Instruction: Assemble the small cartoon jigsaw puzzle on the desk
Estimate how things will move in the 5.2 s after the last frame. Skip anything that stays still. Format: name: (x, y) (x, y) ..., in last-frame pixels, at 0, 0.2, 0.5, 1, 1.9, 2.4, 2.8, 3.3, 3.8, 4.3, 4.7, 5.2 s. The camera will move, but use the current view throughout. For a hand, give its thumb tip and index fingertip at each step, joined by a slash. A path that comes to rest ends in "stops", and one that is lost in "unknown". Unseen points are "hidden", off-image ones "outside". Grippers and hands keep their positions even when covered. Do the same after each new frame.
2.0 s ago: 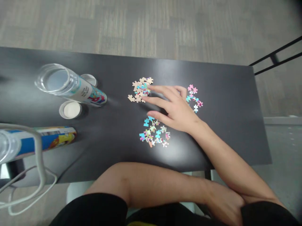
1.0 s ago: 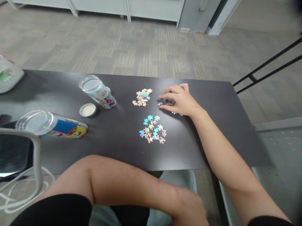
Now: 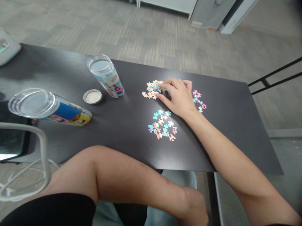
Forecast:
dark blue and yellow puzzle piece: (157, 92) (156, 93) (158, 92) (157, 92) (147, 110) stops
red patterned puzzle piece: hidden hidden hidden hidden hidden hidden hidden hidden hidden (149, 98) (146, 102) (149, 105)
left hand: (181, 218)/(183, 225) (182, 216)/outside (181, 218)/outside (183, 219)/outside (189, 205)/(190, 220) unknown
right hand: (158, 94)/(156, 90) (158, 92)/(156, 90) (159, 92)/(157, 92) (159, 93)/(157, 94) (154, 100)/(152, 101) (160, 96)/(151, 94) (158, 100)/(148, 101) (157, 100)/(147, 98) (157, 102)/(146, 101) (156, 103)/(147, 101) (152, 108)/(145, 103) (152, 105)/(149, 103)

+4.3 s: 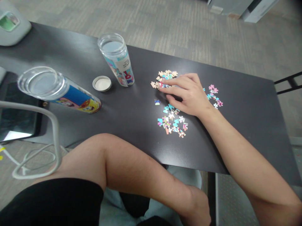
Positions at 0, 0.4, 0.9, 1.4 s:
red patterned puzzle piece: (159, 89) (157, 93) (159, 96) (161, 98)
right hand: (167, 95)/(157, 92) (162, 100)/(155, 94) (162, 97)/(158, 95) (165, 96)/(162, 98)

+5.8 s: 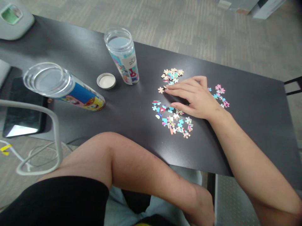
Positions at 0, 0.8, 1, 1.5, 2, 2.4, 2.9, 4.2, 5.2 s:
teal patterned puzzle piece: (161, 90) (159, 89) (155, 89) (152, 89) (172, 96) (196, 89) (202, 89) stops
tan-backed puzzle piece: hidden hidden hidden (185, 84) (185, 84) (185, 84) (192, 81) (210, 83) hidden
light blue and yellow puzzle piece: hidden hidden hidden (174, 83) (174, 83) (174, 83) (174, 83) (174, 83) (183, 82)
right hand: (170, 105)/(162, 93) (165, 109)/(156, 93) (167, 107)/(158, 89) (153, 115)/(148, 94) (173, 109)/(168, 103) (192, 102)/(190, 99) (188, 86)/(183, 78) (201, 83)/(202, 75) (182, 92)/(179, 80)

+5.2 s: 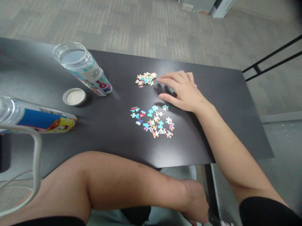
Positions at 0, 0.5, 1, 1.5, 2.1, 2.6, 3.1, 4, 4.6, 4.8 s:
light blue and yellow puzzle piece: (159, 85) (172, 86) hidden hidden hidden hidden hidden hidden hidden hidden
bright blue puzzle piece: hidden (150, 78) (149, 77) (159, 95) (153, 106) (153, 106) (153, 106) hidden hidden hidden
turquoise puzzle piece: hidden hidden hidden hidden (149, 80) (149, 82) (150, 81) (147, 97) stops
bright blue puzzle piece: hidden hidden hidden hidden hidden hidden (143, 83) (142, 84) (156, 88) (158, 88)
left hand: (189, 221)/(190, 219) (190, 225)/(187, 216) (186, 216)/(185, 218) (188, 218)/(187, 218) (186, 216)/(187, 220) (191, 218)/(191, 218) (190, 217)/(189, 216) (200, 219)/(204, 215) (197, 217)/(200, 218) (193, 216)/(195, 220)
right hand: (158, 95)/(155, 84) (173, 89)/(172, 92) (151, 93)/(148, 80) (159, 87)/(158, 92) (149, 97)/(145, 88) (149, 100)/(144, 88) (151, 99)/(145, 84) (146, 105)/(138, 89) (156, 93)/(155, 89) (158, 92)/(155, 87)

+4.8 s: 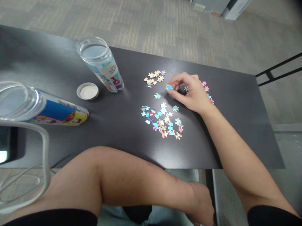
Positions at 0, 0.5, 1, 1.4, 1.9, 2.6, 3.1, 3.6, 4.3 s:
bright blue puzzle piece: (169, 88) (167, 95) (167, 95) (167, 95) (165, 98) (164, 103) stops
multicolored puzzle piece: (169, 89) (169, 89) (177, 88) hidden hidden hidden hidden hidden hidden
yellow and teal puzzle piece: hidden hidden (161, 79) (161, 79) (161, 79) (161, 79) (166, 77) (170, 79) (171, 80)
left hand: (192, 219)/(194, 223) (191, 224)/(193, 219) outside/(194, 221) outside/(191, 217) outside/(192, 224) (194, 220)/(193, 220) (192, 220)/(197, 221) (191, 221)/(192, 218) (192, 225)/(193, 221)
right hand: (169, 92)/(165, 86) (167, 92)/(165, 89) (176, 88)/(177, 91) (177, 92)/(181, 78) (169, 101)/(163, 98) (160, 97)/(155, 86) (164, 96)/(160, 78) (170, 91)/(164, 83) (169, 96)/(163, 88)

